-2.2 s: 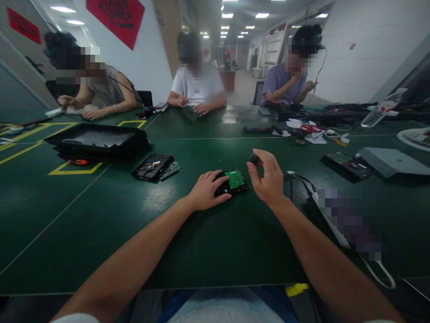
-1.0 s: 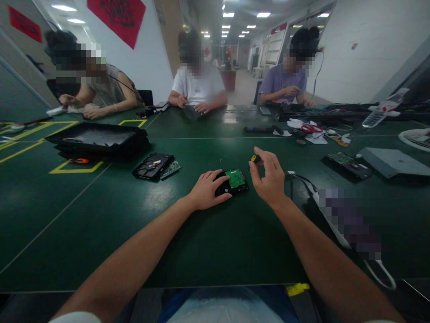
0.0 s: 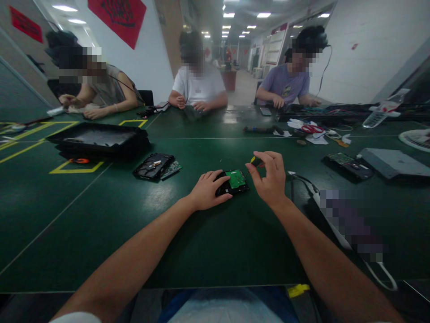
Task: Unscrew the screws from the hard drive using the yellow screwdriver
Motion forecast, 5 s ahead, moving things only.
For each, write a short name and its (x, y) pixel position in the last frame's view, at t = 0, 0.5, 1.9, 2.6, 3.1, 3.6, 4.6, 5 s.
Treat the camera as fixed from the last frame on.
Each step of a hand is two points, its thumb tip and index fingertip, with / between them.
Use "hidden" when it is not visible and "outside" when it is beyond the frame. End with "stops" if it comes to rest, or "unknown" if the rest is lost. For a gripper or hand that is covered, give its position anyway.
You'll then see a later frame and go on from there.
yellow and black screwdriver: (253, 161) (258, 162) (254, 160) (255, 159) (267, 158) (262, 160) (202, 171) (205, 174)
black hard drive with green circuit board: (232, 183) (231, 183) (231, 183) (232, 183) (226, 182) (235, 192) stops
left hand: (230, 196)/(230, 176) (230, 196)/(230, 176) (230, 196)/(230, 177) (230, 196)/(230, 177) (234, 192)/(219, 171) (238, 200)/(230, 182) (210, 162)/(208, 169) (211, 165)/(214, 170)
right hand: (250, 165)/(253, 151) (253, 164)/(254, 151) (255, 163)/(255, 149) (253, 164)/(257, 150) (259, 160)/(270, 145) (255, 162)/(261, 150) (257, 174)/(247, 171) (244, 184)/(243, 182)

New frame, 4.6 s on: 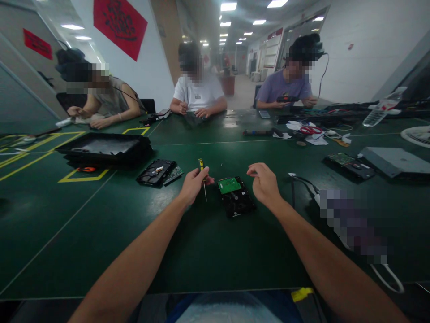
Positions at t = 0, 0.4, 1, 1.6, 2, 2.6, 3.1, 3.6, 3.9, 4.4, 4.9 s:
yellow and black screwdriver: (203, 177) (206, 180) (207, 181) (196, 172) (201, 169) (207, 170) (208, 171) (209, 171) (209, 172) (209, 171) (213, 169)
left hand: (210, 167)/(209, 175) (212, 171)/(214, 175) (214, 172)/(214, 177) (201, 164)/(197, 158) (209, 170)/(195, 153) (214, 175)/(205, 157) (215, 176)/(205, 157) (215, 176)/(205, 157) (216, 178)/(205, 156) (214, 177)/(204, 156) (213, 173)/(211, 155)
right hand: (256, 177)/(247, 175) (245, 188)/(243, 187) (249, 176)/(248, 180) (232, 186)/(239, 179) (229, 191)/(234, 182) (228, 195)/(232, 184) stops

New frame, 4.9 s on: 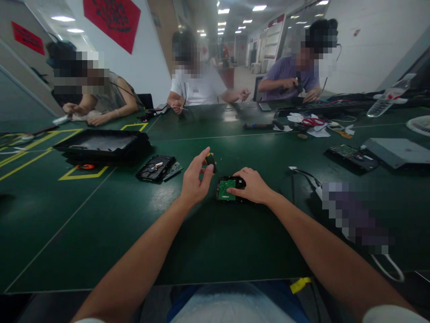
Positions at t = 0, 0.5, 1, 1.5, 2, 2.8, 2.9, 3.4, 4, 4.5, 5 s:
yellow and black screwdriver: (212, 163) (220, 166) (219, 165) (219, 164) (221, 164) (218, 166) (218, 166) (217, 161) stops
left hand: (212, 167)/(209, 149) (223, 161)/(230, 156) (229, 156)/(218, 157) (232, 155)/(220, 158) (234, 155)/(233, 160) (225, 153)/(224, 158) (227, 154)/(220, 158) (219, 145)/(224, 154) (227, 153)/(220, 160) (226, 151)/(218, 158) (220, 145)/(224, 158)
right hand: (227, 189)/(232, 178) (228, 189)/(232, 178) (228, 189)/(232, 178) (231, 181)/(231, 171) (230, 187)/(231, 175) (229, 190)/(231, 177) (229, 190)/(231, 177) (230, 189)/(232, 176) (229, 186)/(235, 174) stops

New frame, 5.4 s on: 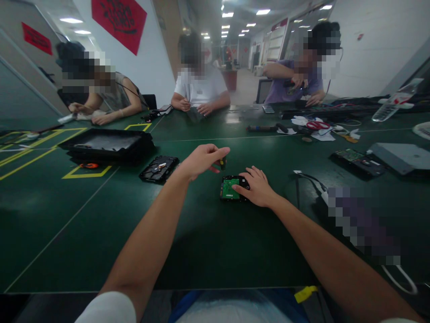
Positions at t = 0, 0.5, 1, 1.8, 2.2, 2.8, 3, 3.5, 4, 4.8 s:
left hand: (231, 148)/(224, 157) (232, 151)/(233, 158) (228, 148)/(235, 154) (229, 145)/(232, 156) (234, 149)/(227, 156) (234, 153)/(233, 157) (230, 147)/(231, 156) (231, 149)/(226, 154) (231, 151)/(230, 151) (232, 151)/(228, 157)

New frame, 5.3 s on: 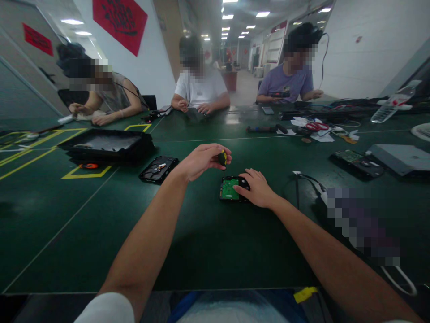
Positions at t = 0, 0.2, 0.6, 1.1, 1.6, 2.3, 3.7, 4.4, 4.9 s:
left hand: (226, 147)/(231, 154) (228, 148)/(224, 155) (233, 151)/(228, 160) (230, 146)/(230, 155) (232, 150)/(227, 156) (233, 155)/(226, 156) (228, 147)/(226, 153) (228, 149)/(232, 153) (230, 150)/(233, 154)

